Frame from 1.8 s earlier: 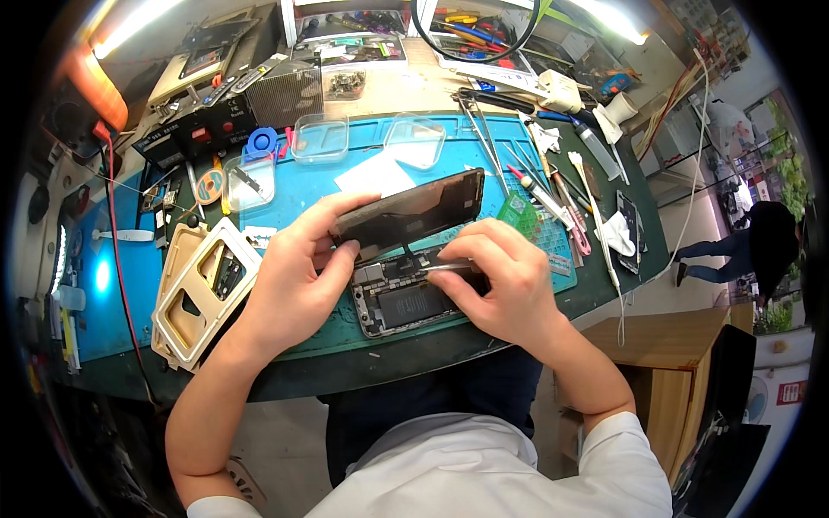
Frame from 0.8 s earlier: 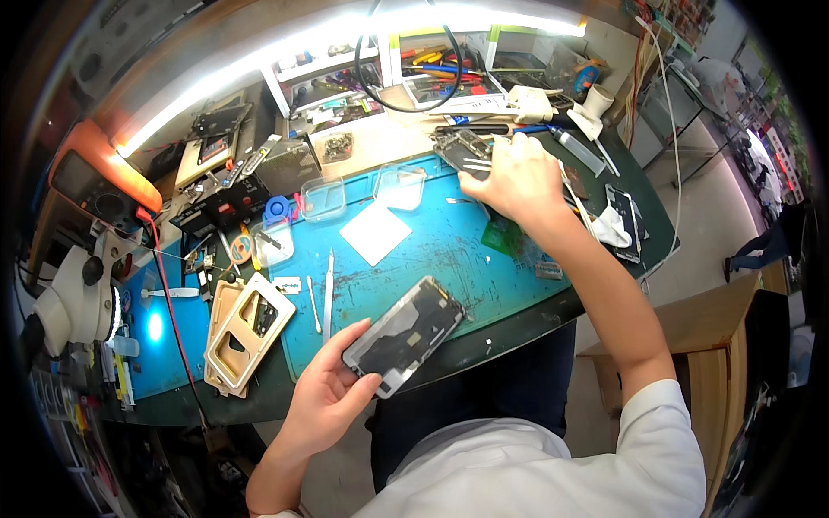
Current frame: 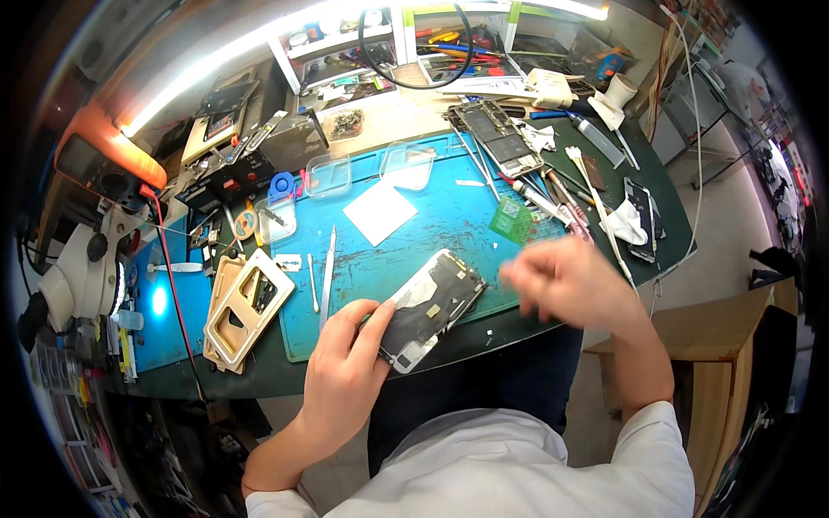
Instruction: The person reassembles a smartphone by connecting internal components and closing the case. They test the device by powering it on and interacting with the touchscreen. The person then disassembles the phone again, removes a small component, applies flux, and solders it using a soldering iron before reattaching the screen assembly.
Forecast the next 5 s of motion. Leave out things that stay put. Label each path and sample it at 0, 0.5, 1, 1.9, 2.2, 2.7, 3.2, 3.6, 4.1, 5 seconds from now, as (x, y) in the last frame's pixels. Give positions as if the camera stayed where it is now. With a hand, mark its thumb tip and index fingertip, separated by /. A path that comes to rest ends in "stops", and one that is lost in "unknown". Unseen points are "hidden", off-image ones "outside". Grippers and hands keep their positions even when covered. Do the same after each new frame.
phone screen assembly: (430, 310) (477, 288) (476, 272) (523, 304) (511, 320) (594, 314) (602, 301) (464, 273) (458, 277) (453, 271)
metal tweezers with yellow band: (534, 199) (531, 205) (528, 212) (586, 254) (583, 282) (663, 301) (671, 272) (507, 206) (486, 224) (475, 337)
gold phone frame mold: (249, 307) (249, 307) (257, 301) (239, 293) stops
small brown metal plate: (595, 174) (595, 174) (595, 174) (595, 174) (595, 174) (590, 179) (541, 180) (396, 300) stops
left hand: (383, 355)/(386, 306) (428, 372)/(417, 336) (266, 343)/(219, 313) (246, 333)/(200, 296) (246, 330)/(200, 291) (589, 195)/(586, 165) (529, 198)/(559, 144) (382, 329)/(406, 268) (420, 380)/(397, 326) (413, 340)/(404, 321)
right hand: (503, 280)/(514, 295) (524, 304)/(504, 286) (501, 234)/(492, 217) (566, 273)/(556, 240) (558, 295)/(544, 260) (641, 303)/(639, 269) (651, 274)/(645, 250) (486, 224)/(474, 207) (472, 227)/(474, 211) (470, 327)/(456, 304)

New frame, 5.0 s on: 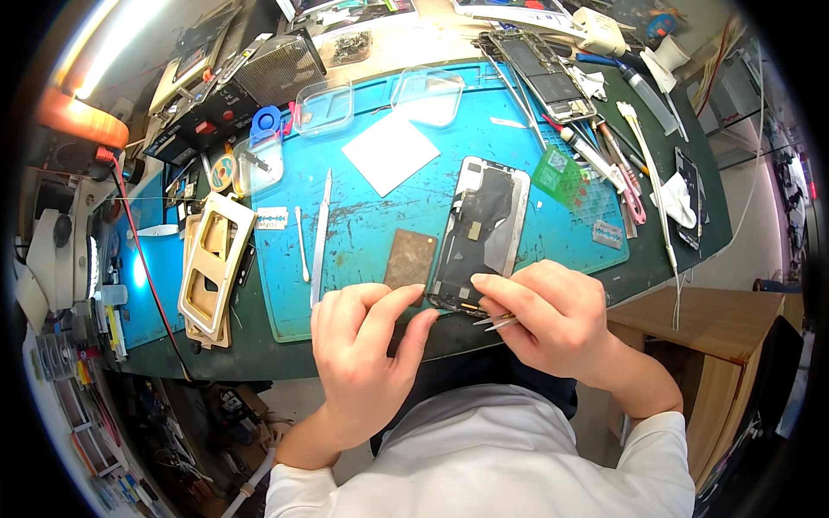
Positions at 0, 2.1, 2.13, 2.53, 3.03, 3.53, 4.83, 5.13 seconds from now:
metal tweezers with yellow band: (503, 320) (526, 374) (526, 374) (527, 376) (540, 361) (546, 356) (527, 319) (566, 194)
left hand: (425, 316)/(416, 295) (385, 325)/(386, 315) (386, 326)/(387, 316) (390, 332)/(395, 320) (418, 344)/(419, 322) (427, 346)/(430, 324) (412, 304)/(407, 300) (397, 289)/(395, 287)
right hand: (496, 305)/(484, 279) (522, 327)/(517, 316) (523, 328)/(516, 317) (524, 330)/(516, 320) (521, 323)/(517, 311) (529, 322)/(520, 308) (543, 296)/(537, 264) (576, 219)/(580, 186)

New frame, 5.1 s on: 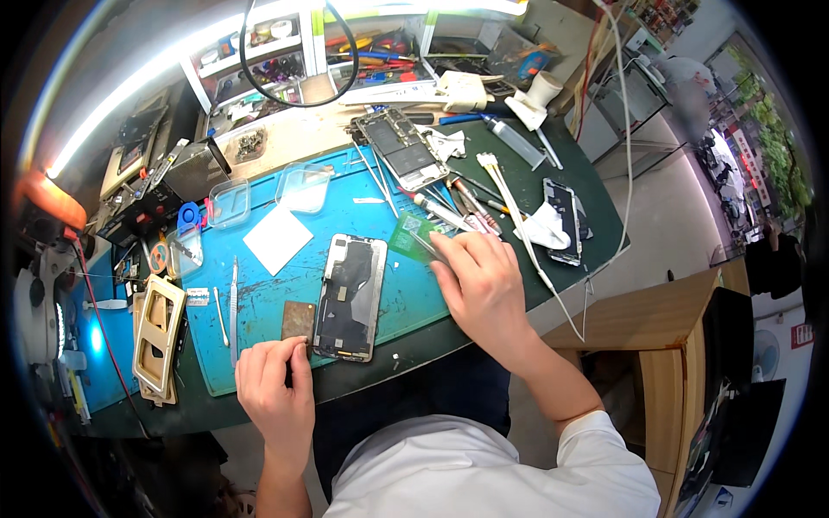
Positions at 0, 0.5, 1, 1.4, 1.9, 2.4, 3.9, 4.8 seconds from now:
metal tweezers with yellow band: (430, 249) (441, 233) stops
flux syringe with pink tip: (440, 211) (450, 200) (390, 309) (353, 318) (319, 323) (315, 323) stops
left hand: (300, 346)/(298, 345) (292, 355)/(286, 335) (304, 349)/(294, 340) (338, 380)/(314, 350) (335, 382)/(317, 355) stops
right hand: (444, 268)/(440, 239) (458, 212)/(469, 199) (410, 315)/(404, 294) (358, 303)/(359, 287) (340, 286)/(309, 278) (346, 288)/(306, 284) (337, 296)/(310, 290) (332, 307)/(314, 294)

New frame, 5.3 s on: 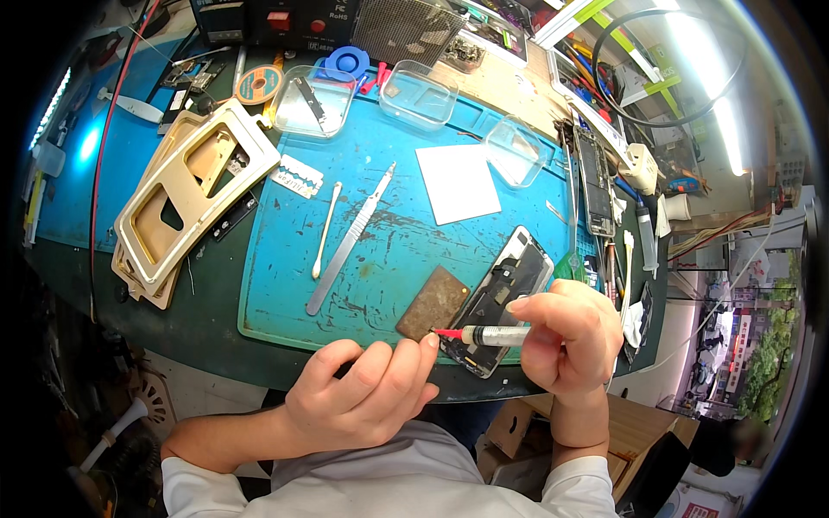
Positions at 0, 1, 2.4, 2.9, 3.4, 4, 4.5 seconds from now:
flux syringe with pink tip: (499, 335) (666, 282) hidden hidden hidden hidden hidden
right hand: (512, 317)/(515, 297) (673, 328)/(680, 287) (613, 345)/(631, 315) unknown

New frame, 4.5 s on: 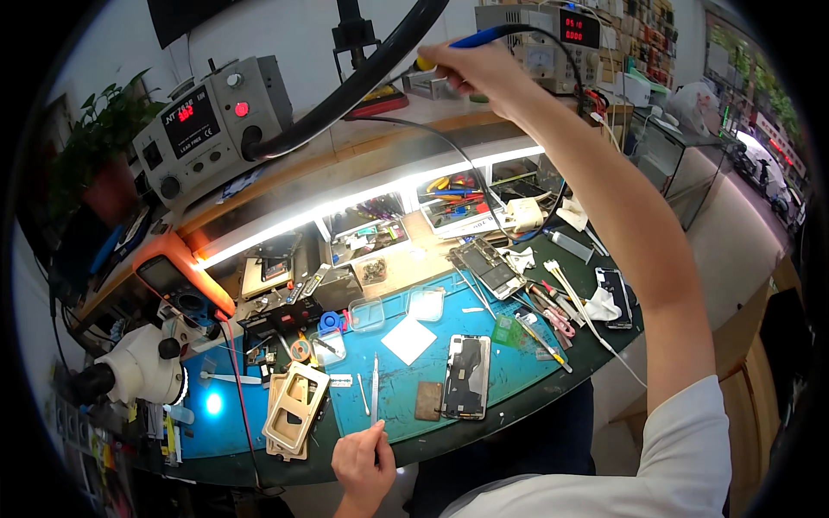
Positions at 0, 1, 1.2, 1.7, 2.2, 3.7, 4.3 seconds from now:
blue and yellow soldering iron: (434, 57) (428, 57) (442, 48) (414, 63) (407, 70) (622, 293) (642, 291)
left hand: (380, 434)/(380, 423) (388, 429)/(388, 417) (387, 429)/(388, 418) (389, 431)/(389, 420) (388, 432)/(390, 420) (495, 394)/(511, 372) (496, 366)/(509, 351)
right hand: (415, 52)/(424, 61) (409, 66)/(406, 63) (419, 49)/(418, 54) (408, 61)/(403, 56) (401, 68)/(395, 73) (647, 285)/(612, 272) (666, 288)/(633, 265)

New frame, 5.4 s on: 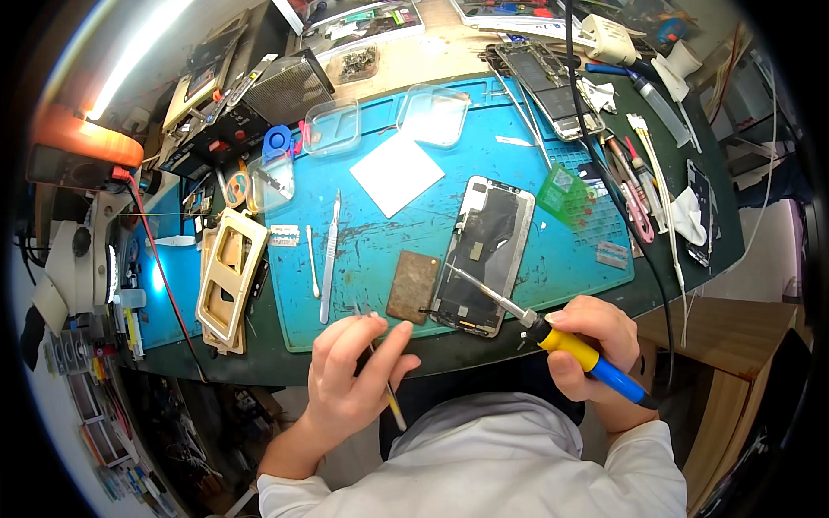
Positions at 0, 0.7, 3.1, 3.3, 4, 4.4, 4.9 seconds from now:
metal tweezers with yellow band: (386, 386) (386, 381) hidden hidden (390, 357) stops
blue and yellow soldering iron: (567, 346) (567, 342) (554, 298) stops
left hand: (410, 350)/(405, 328) (431, 362)/(414, 319) unknown
right hand: (537, 356)/(548, 321) (536, 354)/(549, 317) (558, 274)/(541, 289) stops

